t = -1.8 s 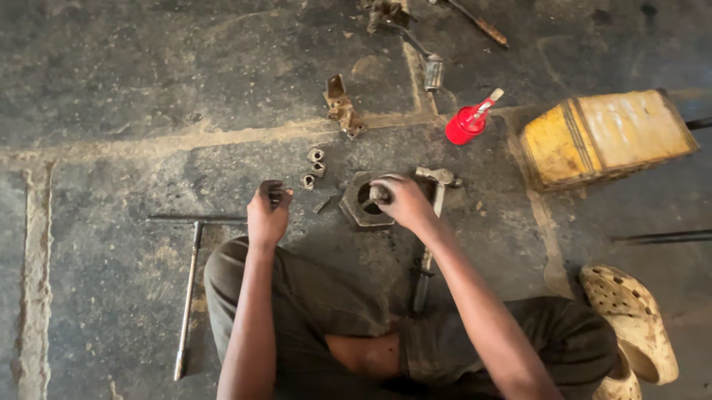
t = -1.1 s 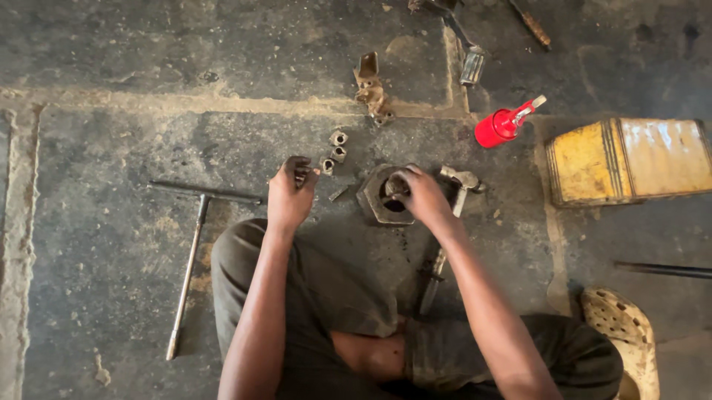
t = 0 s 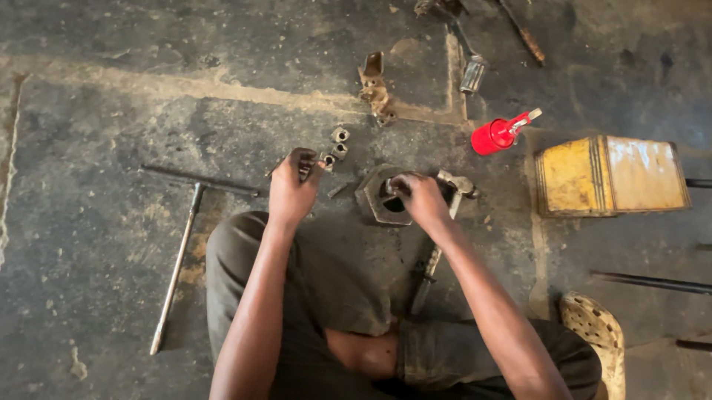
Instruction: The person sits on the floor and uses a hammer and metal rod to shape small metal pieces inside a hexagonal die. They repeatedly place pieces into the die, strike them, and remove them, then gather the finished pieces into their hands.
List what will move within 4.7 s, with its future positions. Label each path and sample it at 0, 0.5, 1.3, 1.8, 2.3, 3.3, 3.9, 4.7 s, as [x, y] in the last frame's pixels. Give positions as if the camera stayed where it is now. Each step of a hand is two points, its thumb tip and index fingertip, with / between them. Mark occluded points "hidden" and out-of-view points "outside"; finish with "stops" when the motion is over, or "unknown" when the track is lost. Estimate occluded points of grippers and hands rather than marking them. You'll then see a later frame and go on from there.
ball-peen hammer with steel handle and black grip: [447, 222] [447, 222] [447, 222] [447, 222] [447, 222] [468, 213] [451, 216] [475, 212]
small square metal piece: [390, 187] [391, 187] [394, 186] [391, 188] [395, 164] stops
left hand: [321, 164]/[312, 155] [323, 163]/[314, 155] [323, 163]/[315, 154] [322, 165]/[315, 155] [320, 172]/[310, 161] [401, 200]/[368, 160] [428, 307]/[427, 291] [436, 303]/[432, 295]
right hand: [395, 192]/[391, 183] [409, 193]/[398, 184] [388, 192]/[400, 178] [389, 193]/[397, 187] [421, 199]/[433, 184] [440, 248]/[447, 243] [419, 247]/[424, 242] [434, 246]/[444, 239]

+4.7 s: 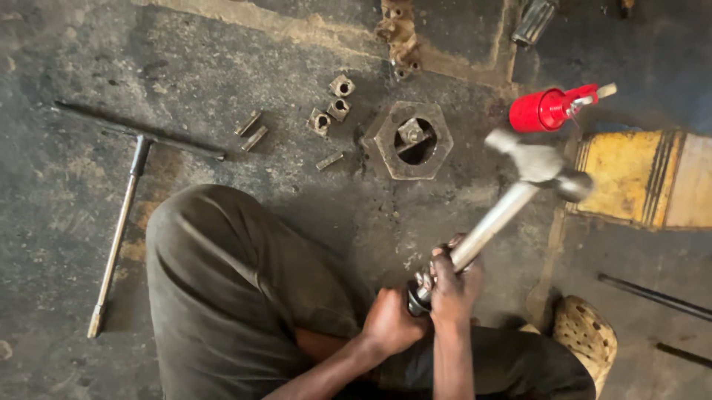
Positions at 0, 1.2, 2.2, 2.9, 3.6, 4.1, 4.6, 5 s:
ball-peen hammer with steel handle and black grip: [493, 220] [476, 218] [424, 202] [475, 211] [485, 229] [485, 229] [446, 201] [444, 202]
T-handle socket wrench: [132, 178] [132, 178] [132, 178] [132, 178] [128, 150] outside [476, 186] [475, 183]
hexagonal metal die: [411, 141] [411, 141] [411, 141] [411, 141] [438, 163] [459, 276] [510, 329] [510, 329]
left hand: [425, 312]/[421, 302] [422, 310]/[419, 302] [411, 292]/[403, 292] [372, 246]/[363, 232] [118, 181]/[107, 176] outside [506, 180]/[509, 186] [501, 185]/[504, 186]
right hand: [434, 250]/[448, 243] [428, 249]/[441, 244] [395, 237]/[403, 231] [451, 211]/[452, 213] [373, 176]/[400, 150] [401, 233]/[423, 212] [401, 221]/[422, 212] [399, 220]/[427, 208]

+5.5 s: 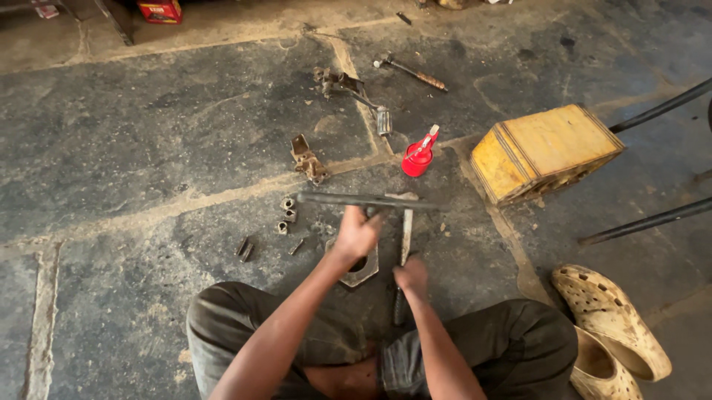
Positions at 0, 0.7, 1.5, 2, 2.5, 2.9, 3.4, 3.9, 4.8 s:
T-handle socket wrench: [368, 209] [386, 219] [395, 221] [400, 228] [393, 223] [380, 223] [385, 225] stops
left hand: [386, 212]/[388, 201] [395, 223]/[403, 205] [405, 228]/[411, 211] [405, 238]/[407, 227] [400, 234]/[398, 235] [388, 232]/[392, 223] [397, 230]/[404, 212] [392, 236]/[400, 221] [398, 231]/[403, 217]
right hand: [394, 267]/[407, 259] [390, 260]/[392, 256] [388, 258]/[391, 259] [385, 254]/[392, 253] [387, 250]/[385, 258] stops

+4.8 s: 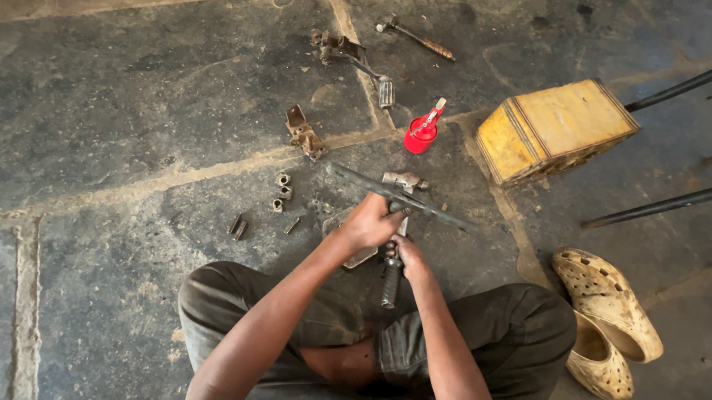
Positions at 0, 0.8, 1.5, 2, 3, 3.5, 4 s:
ball-peen hammer with steel handle and black grip: [400, 227] [492, 234] [522, 282] [485, 297] [469, 298] [472, 297] [527, 287]
T-handle socket wrench: [396, 204] [389, 201] [385, 194] [392, 196] [398, 193] [395, 192] [391, 193]
left hand: [406, 211]/[412, 196] [403, 203]/[410, 191] [398, 197]/[401, 187] [405, 196]/[407, 183] [406, 200]/[412, 188] [401, 199]/[406, 193] [404, 195]/[401, 191]
right hand: [392, 234]/[391, 238] [459, 260]/[466, 256] [497, 318]/[498, 297] [466, 325]/[467, 310] [458, 317]/[455, 305] [460, 316]/[458, 305] [494, 326]/[500, 303]

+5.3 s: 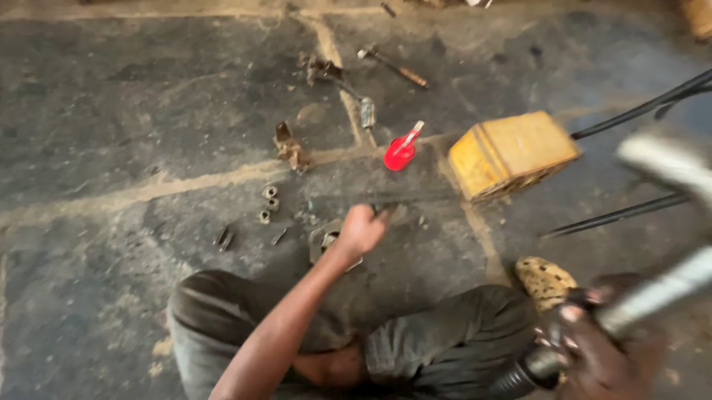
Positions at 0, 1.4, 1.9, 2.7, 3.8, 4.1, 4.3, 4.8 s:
ball-peen hammer with steel handle and black grip: [651, 294] [537, 327] [549, 325] [485, 307] [602, 318] [582, 317] [576, 321] [587, 321]
T-handle socket wrench: [382, 207] [406, 259] [412, 260] [416, 248] [421, 234] [423, 236] [420, 233] [416, 230]
left hand: [391, 209]/[388, 203] [414, 270]/[424, 256] [418, 262]/[423, 252] [418, 252]/[422, 243] [430, 230]/[425, 231] [429, 239]/[428, 234] [423, 233]/[427, 230] [420, 230]/[424, 225]
right hand: [566, 319]/[589, 303] [494, 363]/[506, 342] [506, 368]/[517, 344] [459, 350]/[465, 330] [552, 357]/[563, 341] [542, 359]/[552, 341] [539, 363]/[547, 346] [546, 350]/[560, 330]

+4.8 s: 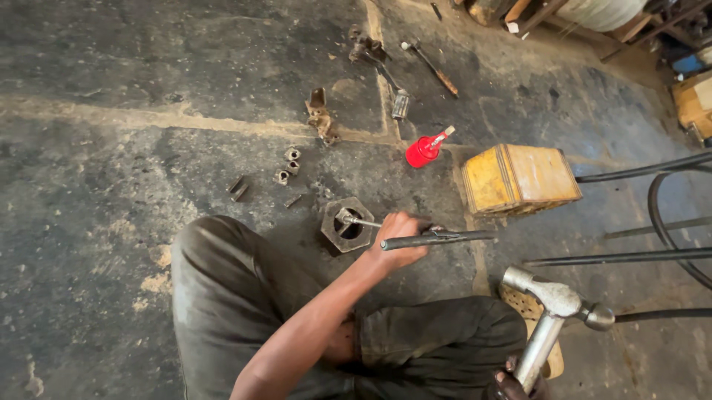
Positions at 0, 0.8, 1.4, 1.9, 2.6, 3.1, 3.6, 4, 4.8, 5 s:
ball-peen hammer with steel handle and black grip: [538, 347] [535, 344] [539, 343] [487, 315] [496, 317] [593, 347] [547, 337] [596, 374] [473, 323] [438, 300]
T-handle socket wrench: [424, 233] [426, 233] [425, 234] [421, 234] [416, 228] [421, 235] [417, 236] [410, 233] [325, 177] [294, 191]
left hand: [429, 234]/[431, 230] [429, 236]/[434, 225] [431, 234]/[432, 229] [428, 234]/[430, 230] [426, 230]/[427, 225] [428, 236]/[426, 233] [422, 237]/[428, 232] [421, 231]/[418, 232] [344, 173]/[348, 170] [315, 187]/[314, 184]
right hand: [498, 366]/[514, 350] [493, 359]/[506, 346] [498, 360]/[509, 346] [462, 353]/[470, 331] [469, 352]/[476, 345] [524, 363]/[543, 354] [487, 347]/[499, 336] [464, 351]/[472, 338] [442, 343]/[449, 336] [417, 322]/[420, 316]

